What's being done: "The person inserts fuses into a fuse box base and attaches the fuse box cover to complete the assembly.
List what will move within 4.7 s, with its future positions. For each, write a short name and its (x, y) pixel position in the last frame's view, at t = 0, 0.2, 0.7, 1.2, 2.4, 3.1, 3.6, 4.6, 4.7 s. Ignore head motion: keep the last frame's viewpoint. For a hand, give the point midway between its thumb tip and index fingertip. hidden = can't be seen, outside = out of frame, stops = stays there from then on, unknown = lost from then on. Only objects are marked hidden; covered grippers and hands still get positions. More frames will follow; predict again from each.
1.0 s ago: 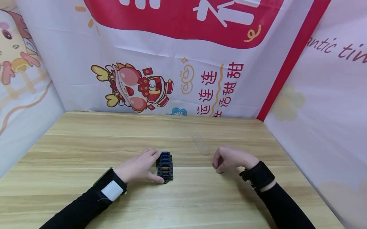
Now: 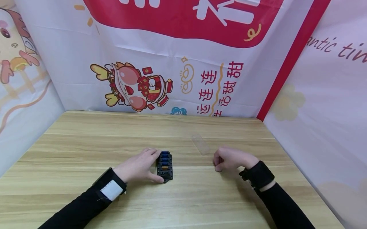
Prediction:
red blade fuse: hidden (219, 170) (215, 161) (213, 156) (204, 155) (188, 161) (170, 167) hidden hidden
right hand: (215, 168) (215, 168) (211, 159) (210, 156) (201, 156) (186, 162) (168, 167) (161, 171) (161, 171)

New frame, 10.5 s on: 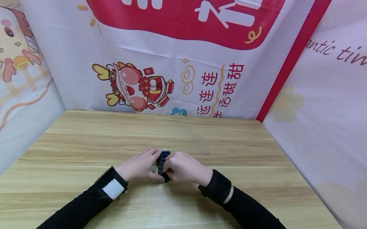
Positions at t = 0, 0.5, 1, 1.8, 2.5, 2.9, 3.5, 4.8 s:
clear plastic fuse box cover: (201, 144) (201, 144) (200, 144) (198, 144) (197, 147) (198, 147) (198, 146) (183, 152)
right hand: (165, 172) (165, 171) (178, 149) (200, 145) (196, 147) (194, 143) (194, 144) (179, 143)

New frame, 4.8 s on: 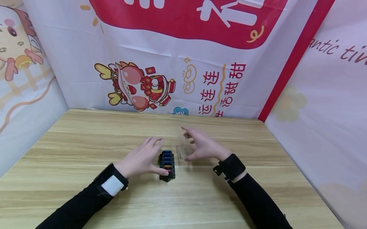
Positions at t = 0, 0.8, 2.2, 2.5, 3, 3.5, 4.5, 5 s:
clear plastic fuse box cover: (185, 151) (169, 158) (167, 162) stops
right hand: (181, 143) (168, 152) (165, 156) (165, 158) stops

